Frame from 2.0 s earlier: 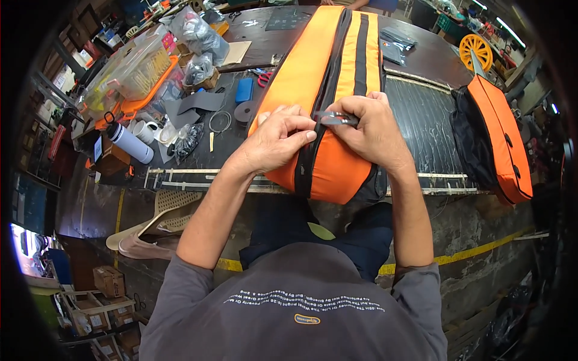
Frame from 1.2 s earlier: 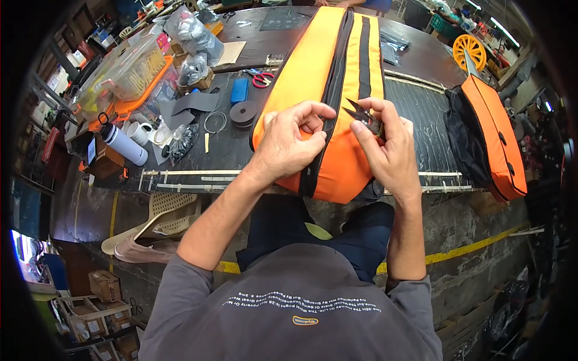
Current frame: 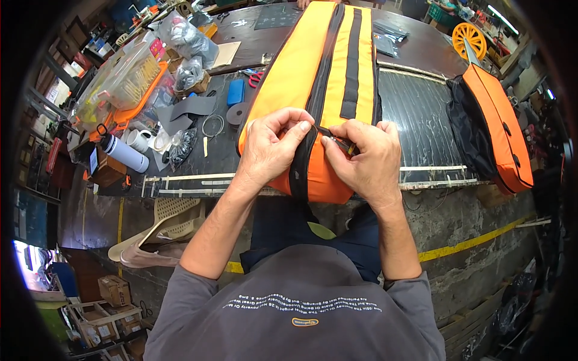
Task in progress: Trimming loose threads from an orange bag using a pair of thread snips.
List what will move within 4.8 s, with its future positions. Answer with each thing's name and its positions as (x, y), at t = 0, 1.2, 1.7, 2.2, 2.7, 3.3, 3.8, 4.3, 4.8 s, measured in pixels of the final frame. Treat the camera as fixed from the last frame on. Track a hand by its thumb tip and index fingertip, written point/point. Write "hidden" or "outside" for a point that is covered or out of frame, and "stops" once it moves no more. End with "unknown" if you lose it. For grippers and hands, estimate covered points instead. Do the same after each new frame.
large orange bag with black zipper and webbing: (318, 90) (298, 90) (309, 84) (331, 106) (322, 114) (339, 97) (341, 97) (344, 100) (331, 99)
thread snips: (336, 138) (320, 174) (419, 135) (419, 155) (414, 167) (413, 157) (400, 134) (381, 155) (388, 135)
left hand: (305, 122)/(307, 122) (335, 70)/(343, 54) (330, 111)/(320, 114) (273, 107)/(272, 103) (308, 170)/(320, 159) (355, 140)/(362, 125) (364, 124)/(363, 123) (330, 71)/(333, 92) (350, 139)/(348, 132)
right hand: (330, 141)/(339, 137) (287, 172)/(309, 181) (411, 130)/(397, 134) (406, 139)/(398, 154) (406, 153)/(396, 165) (397, 141)/(388, 152) (389, 124)/(379, 136) (370, 144)/(376, 133) (371, 130)/(367, 131)

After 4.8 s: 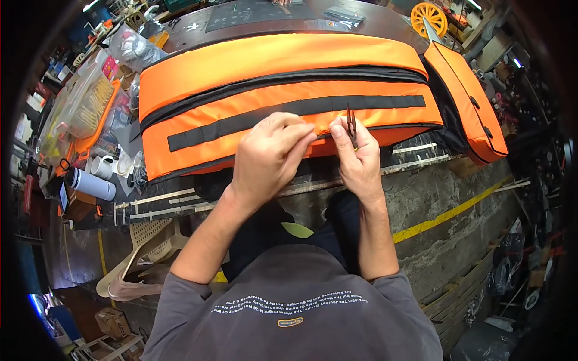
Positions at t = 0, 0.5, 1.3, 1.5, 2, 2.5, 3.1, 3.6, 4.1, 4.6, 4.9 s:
thread snips: (352, 128) (349, 122) (332, 136) (332, 136) (328, 135) (339, 131) (355, 123) (351, 123) (351, 135) (359, 127) (356, 126)
left hand: (312, 139)/(308, 132) (306, 99)/(301, 106) (312, 103)/(312, 109) (312, 100)/(312, 107) (309, 94)/(311, 101) (303, 84)/(303, 98) (310, 117)/(309, 112) (318, 105)/(315, 102) (310, 97)/(311, 99) (326, 128)/(324, 121) (325, 115)/(321, 112)
right hand: (333, 125)/(329, 127) (336, 122)/(348, 114) (322, 134)/(335, 134) (321, 134)/(333, 134) (320, 133)/(331, 132) (327, 128)/(336, 128) (334, 117)/(334, 127) (333, 116)/(333, 126) (336, 123)/(334, 128) (341, 121)/(337, 129) (340, 119)/(335, 127)

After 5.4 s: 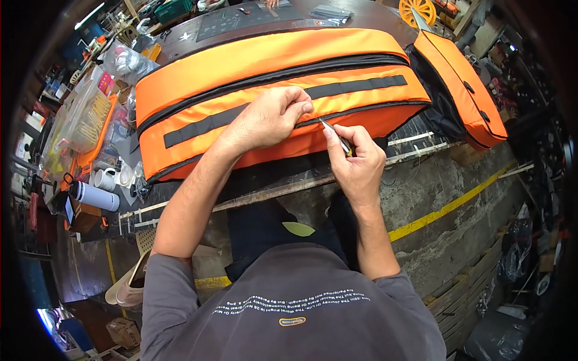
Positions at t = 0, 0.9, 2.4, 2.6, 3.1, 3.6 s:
thread snips: (338, 138) (324, 137) (314, 142) (315, 142) (341, 122) hidden
left hand: (308, 104)/(302, 111) (307, 92)/(304, 105) (286, 126)/(277, 120) (287, 126)/(279, 120) (297, 138)/(292, 132) (297, 228)/(316, 206)
right hand: (327, 132)/(337, 130) (313, 133)/(323, 131) (303, 141)/(314, 138) (302, 141)/(313, 137) (333, 120)/(338, 115) (342, 115)/(344, 106)

